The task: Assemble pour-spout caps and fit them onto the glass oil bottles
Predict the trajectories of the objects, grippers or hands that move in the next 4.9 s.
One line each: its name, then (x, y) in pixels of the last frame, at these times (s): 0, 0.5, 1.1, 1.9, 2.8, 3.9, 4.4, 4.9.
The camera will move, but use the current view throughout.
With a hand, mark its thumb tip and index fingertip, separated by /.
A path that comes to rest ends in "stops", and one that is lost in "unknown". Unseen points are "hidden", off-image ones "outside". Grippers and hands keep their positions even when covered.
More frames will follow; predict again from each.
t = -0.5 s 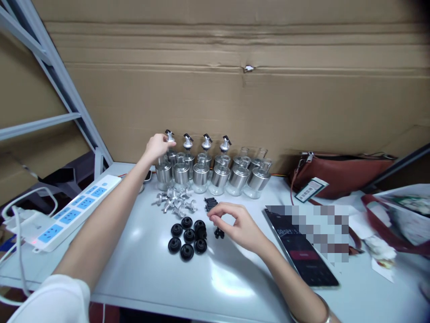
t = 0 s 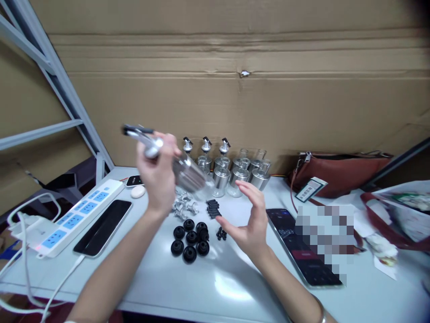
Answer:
glass oil bottle with steel sleeve: (189, 172) (216, 211) (222, 228) (198, 183) (169, 161) stops
silver pour-spout cap: (152, 146) (205, 178) (197, 170) (171, 150) (150, 157) (148, 162) (190, 192) (194, 204)
small black spout lever: (136, 129) (204, 167) (188, 160) (159, 142) (148, 151) (141, 156) (192, 185) (202, 197)
left hand: (175, 134)/(165, 141) (236, 189)/(218, 190) (219, 168)/(210, 175) (196, 151)/(187, 141) (163, 160)/(157, 156) (163, 160)/(147, 156) (200, 198)/(193, 192) (197, 208)/(197, 203)
right hand: (218, 213)/(238, 188) (212, 229)/(211, 206) (240, 242)/(203, 237) (222, 211)/(223, 185) (233, 200)/(229, 184) unknown

